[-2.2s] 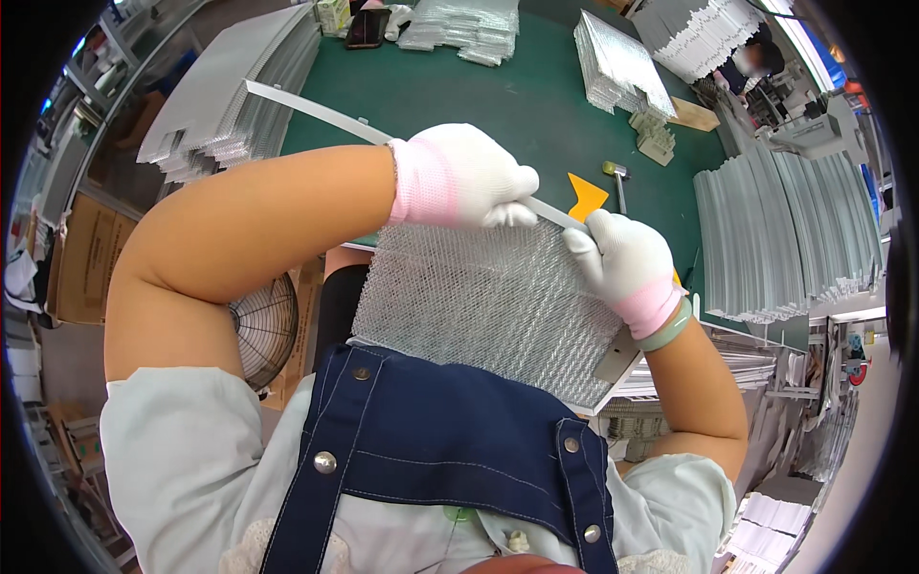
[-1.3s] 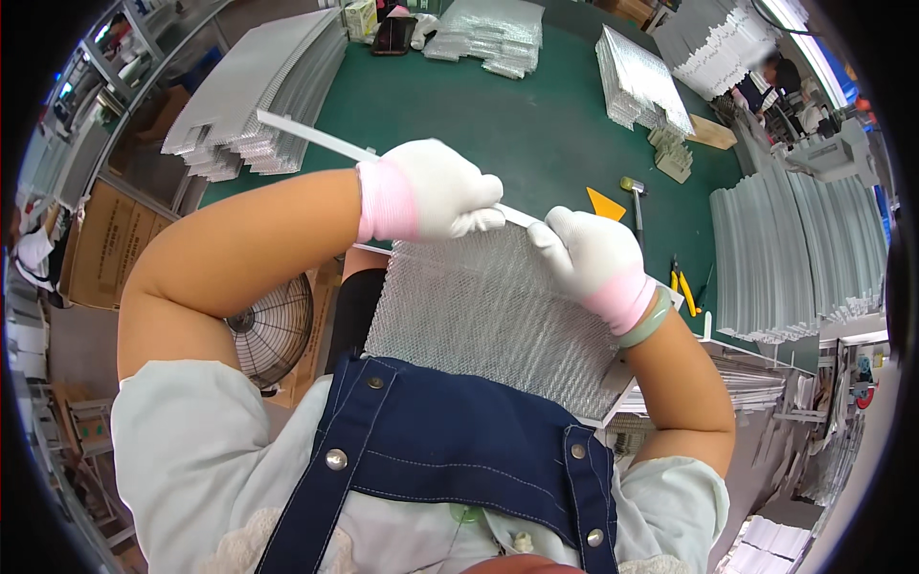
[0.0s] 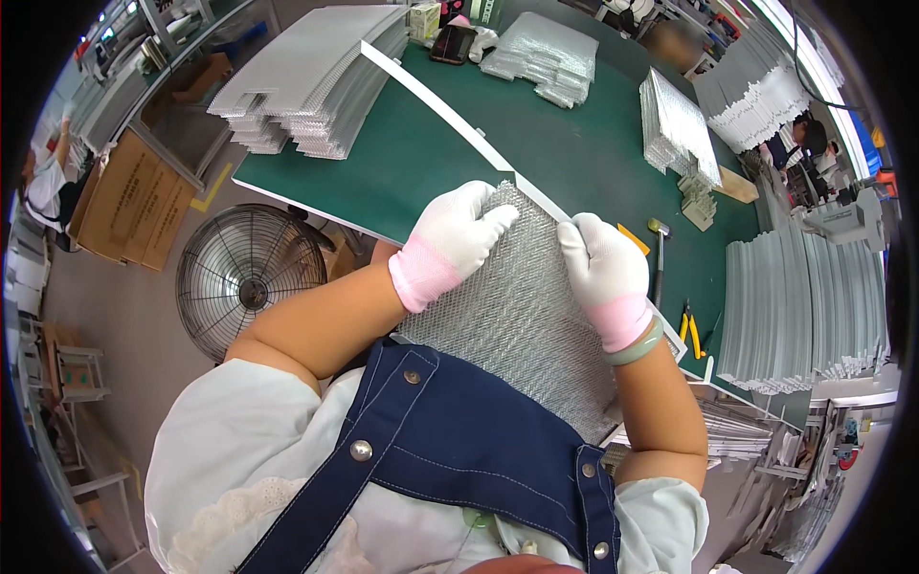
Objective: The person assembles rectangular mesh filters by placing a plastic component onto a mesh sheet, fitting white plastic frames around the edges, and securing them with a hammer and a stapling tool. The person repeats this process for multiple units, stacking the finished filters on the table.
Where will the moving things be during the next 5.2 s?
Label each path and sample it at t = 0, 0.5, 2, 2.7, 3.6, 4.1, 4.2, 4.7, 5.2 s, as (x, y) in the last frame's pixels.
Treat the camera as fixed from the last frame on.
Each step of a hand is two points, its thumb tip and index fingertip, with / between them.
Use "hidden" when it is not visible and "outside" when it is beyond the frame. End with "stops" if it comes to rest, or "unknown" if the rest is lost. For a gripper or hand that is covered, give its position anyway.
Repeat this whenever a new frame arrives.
metal mesh filter with frame: (520, 309) (513, 309) (465, 309) (471, 311) (468, 308) (466, 309) (468, 307) (471, 299) (657, 153)
yellow plastic scraper: (633, 240) (633, 240) hidden hidden (607, 243) (575, 289) (559, 277) (624, 294) (626, 295)
left hand: (512, 215)/(500, 219) (515, 217)/(500, 206) (541, 256)/(510, 240) (538, 251)/(521, 237) (534, 251)/(513, 249) (534, 253)/(513, 251) (535, 255)/(513, 252) (530, 240)/(513, 236) (599, 125)/(595, 105)
right hand: (561, 228)/(574, 243) (561, 242)/(572, 253) (560, 235)/(584, 241) (599, 255)/(622, 253) (608, 251)/(622, 255) (579, 304)/(585, 289) (571, 289)/(582, 292) (630, 298)/(642, 264) (653, 245)/(657, 216)

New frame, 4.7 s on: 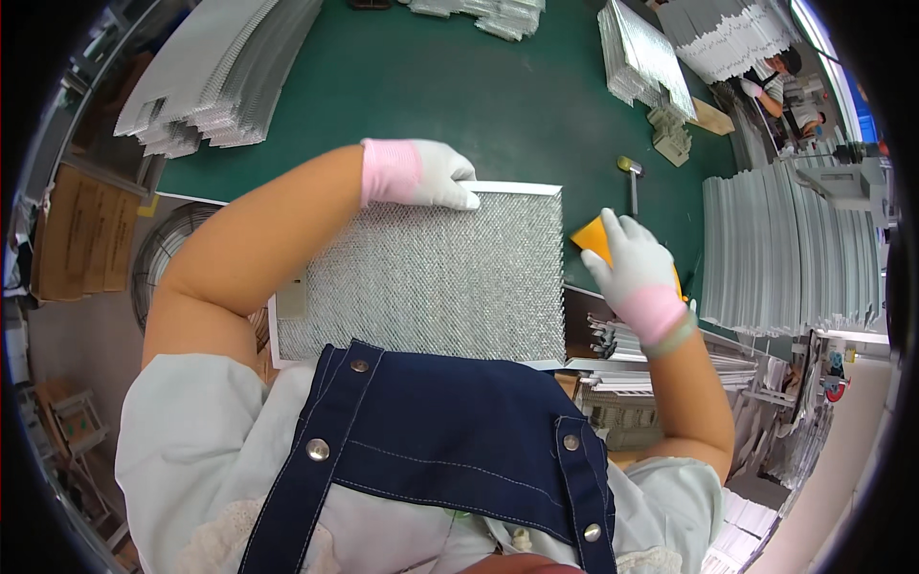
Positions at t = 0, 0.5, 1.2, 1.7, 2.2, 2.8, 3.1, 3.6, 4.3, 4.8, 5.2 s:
metal mesh filter with frame: (419, 276) (628, 88) (522, 289) (574, 81) (570, 74) (578, 67) (574, 60) (587, 120) (497, 195) (498, 203) (500, 205)
left hand: (478, 199)/(459, 194) (549, 59)/(540, 33) (443, 191)/(449, 177) (443, 165)/(442, 146) outside outside outside (581, 12)/outside (497, 106)/(490, 85) (535, 128)/(523, 113) (513, 124)/(503, 110)
right hand: (602, 252)/(613, 212) (626, 195)/(629, 158) (551, 216)/(542, 199) (542, 197)/(544, 175) (554, 181)/(556, 152) (706, 53)/(775, 53) (684, 60)/(696, 16) (719, 85)/(718, 37) (579, 136)/(570, 101) (580, 149)/(580, 126) (576, 148)/(570, 126)

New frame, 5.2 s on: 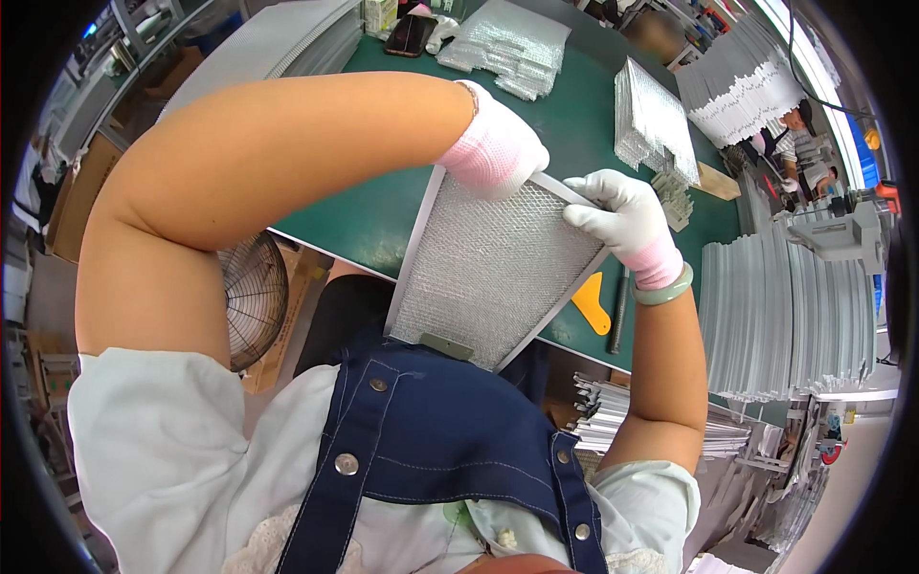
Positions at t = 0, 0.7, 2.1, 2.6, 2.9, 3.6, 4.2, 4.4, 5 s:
metal mesh filter with frame: (491, 258) (485, 262) (491, 265) (483, 263) (480, 269) (510, 85) (579, 165) (603, 158) (602, 160)
small hammer: (620, 304) (620, 304) (620, 304) (620, 304) (620, 304) (620, 304) (620, 304) (657, 290) (803, 292)
left hand: (510, 184)/(505, 169) (507, 189)/(498, 175) (508, 181)/(496, 138) (493, 194)/(499, 146) (488, 199)/(488, 144) (690, 257)/(763, 224) (618, 283)/(625, 238) (611, 282)/(628, 246) (630, 281)/(630, 244)
right hand: (568, 212)/(566, 190) (556, 206)/(560, 182) (561, 206)/(587, 223) (550, 210)/(582, 221) (540, 209)/(575, 217) (680, 298)/(684, 268) (610, 271)/(620, 253) (617, 265)/(627, 269) (725, 292)/(733, 256)

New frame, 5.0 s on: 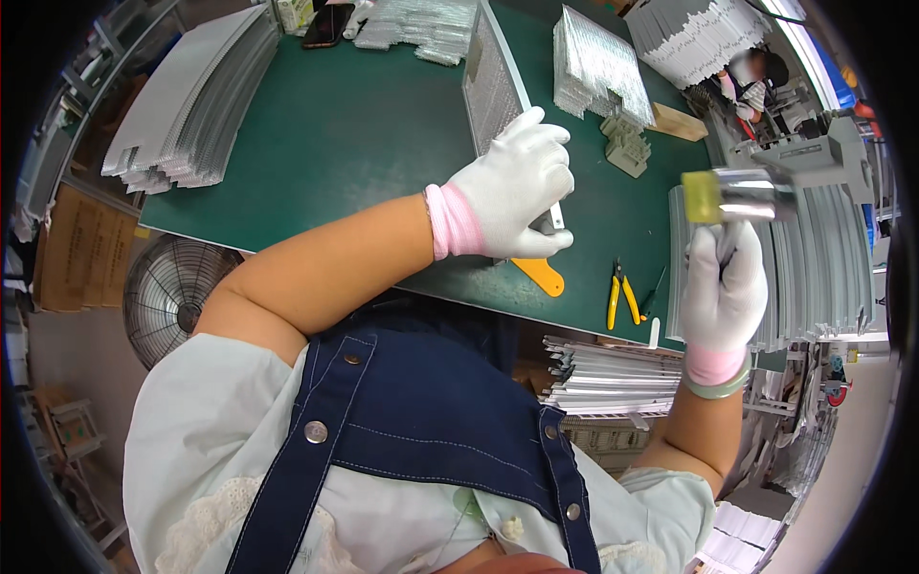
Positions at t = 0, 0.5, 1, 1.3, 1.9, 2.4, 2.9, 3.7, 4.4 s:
metal mesh filter with frame: (498, 112) (498, 101) (504, 93) (525, 95) (530, 109) (531, 104) (527, 107) (391, 221) (559, 323)
small hammer: (725, 230) (631, 214) (627, 265) stops
gray and orange power fastening tool: (821, 155) (821, 155) (821, 155) (812, 91) (765, 146) (704, 106) (713, 120) (755, 154) (734, 192)
left hand: (561, 238)/(553, 198) (561, 244)/(549, 200) (553, 238)/(553, 199) (576, 239)/(593, 196) (599, 242)/(614, 205) (606, 235)/(612, 200) (611, 235)/(607, 203) (462, 214)/(461, 184) (499, 265)/(490, 240)
right hand: (676, 239)/(678, 195) (629, 240)/(628, 196) (811, 178)/(815, 172) unknown

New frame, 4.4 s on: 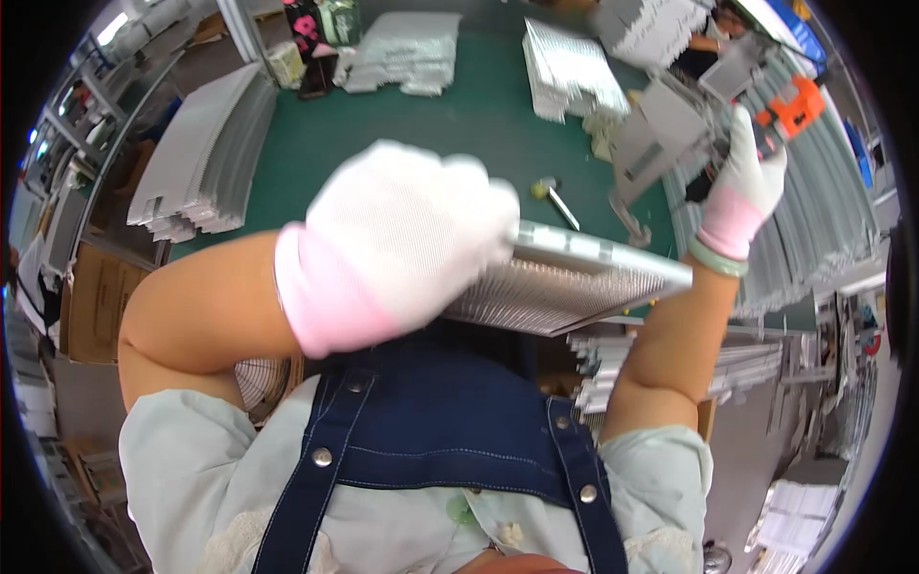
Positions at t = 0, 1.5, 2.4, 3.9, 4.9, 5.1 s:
metal mesh filter with frame: (546, 284) (560, 296) (557, 301) (715, 128) hidden hidden
gray and orange power fastening tool: (692, 136) hidden (687, 137) (779, 96) stops
left hand: (481, 243)/(467, 221) (540, 266)/(533, 251) (546, 268)/(539, 257) (581, 343)/(647, 297) (371, 212)/(386, 165) (238, 158)/(232, 122)

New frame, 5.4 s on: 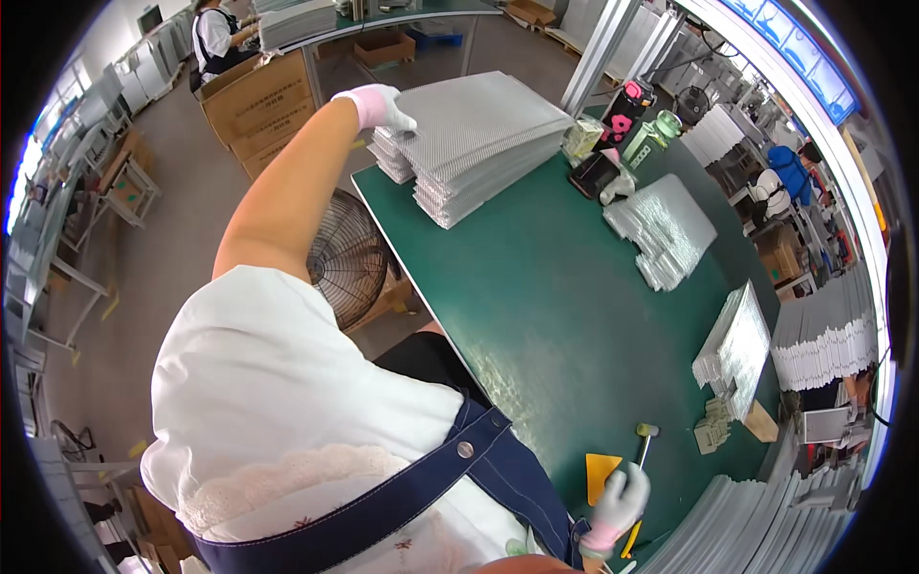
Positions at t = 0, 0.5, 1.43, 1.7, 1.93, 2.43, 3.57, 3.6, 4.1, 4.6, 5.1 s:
notched fine mesh sheet: (474, 122) (471, 121) (602, 308) (574, 353) stops
notched shiny mesh sheet: (665, 225) (665, 225) (665, 225) (665, 225) (665, 225) (677, 223) (583, 357) (582, 357) stops
left hand: (412, 128)/(395, 98) (394, 115)/(396, 91) (510, 322)/(511, 292) (543, 348)/(523, 325) (639, 219)/(622, 200) (666, 208)/(657, 181) (536, 347)/(532, 319) (534, 348)/(531, 320) (531, 346)/(525, 321) (533, 342)/(541, 314) (517, 349)/(541, 334)
right hand: (623, 479)/(637, 470) (569, 445)/(586, 434) (594, 439)/(617, 428) (548, 422)/(578, 400) (546, 422)/(576, 399) (544, 424)/(576, 402) (569, 413)/(606, 418) (568, 412)/(606, 418) (565, 410)/(602, 416) (566, 410)/(604, 418) (617, 386)/(623, 386)

